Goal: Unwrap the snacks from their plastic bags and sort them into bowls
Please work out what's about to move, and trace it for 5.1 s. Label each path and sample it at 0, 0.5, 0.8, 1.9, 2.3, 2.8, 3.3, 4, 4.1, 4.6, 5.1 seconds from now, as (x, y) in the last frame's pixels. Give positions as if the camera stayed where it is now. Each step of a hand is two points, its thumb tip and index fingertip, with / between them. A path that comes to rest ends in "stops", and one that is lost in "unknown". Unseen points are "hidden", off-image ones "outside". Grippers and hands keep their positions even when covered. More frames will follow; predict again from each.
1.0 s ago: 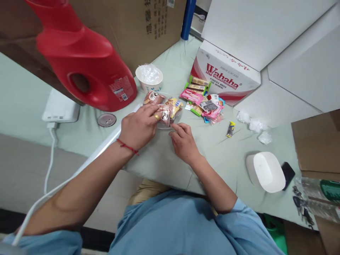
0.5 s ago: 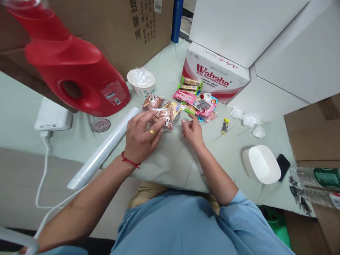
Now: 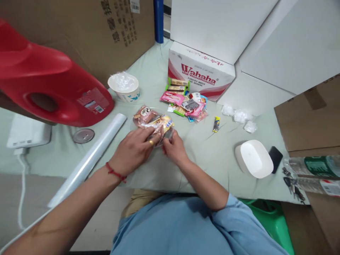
crumpled clear plastic cover: (250, 127) (250, 127) (243, 129) (212, 141) (212, 148) (209, 151) (209, 146) (206, 145) (206, 146) (209, 144) (208, 148)
left hand: (153, 140)/(161, 135) (163, 176)/(173, 168) (184, 176)/(186, 179) (208, 141)/(200, 141) (208, 139)/(202, 138) (208, 141)/(202, 141) (197, 136)/(187, 135) (205, 147)/(203, 148) (204, 144)/(201, 146) (207, 141)/(200, 143) (194, 140)/(187, 142)
right hand: (161, 137)/(162, 131) (231, 131)/(229, 132) unknown

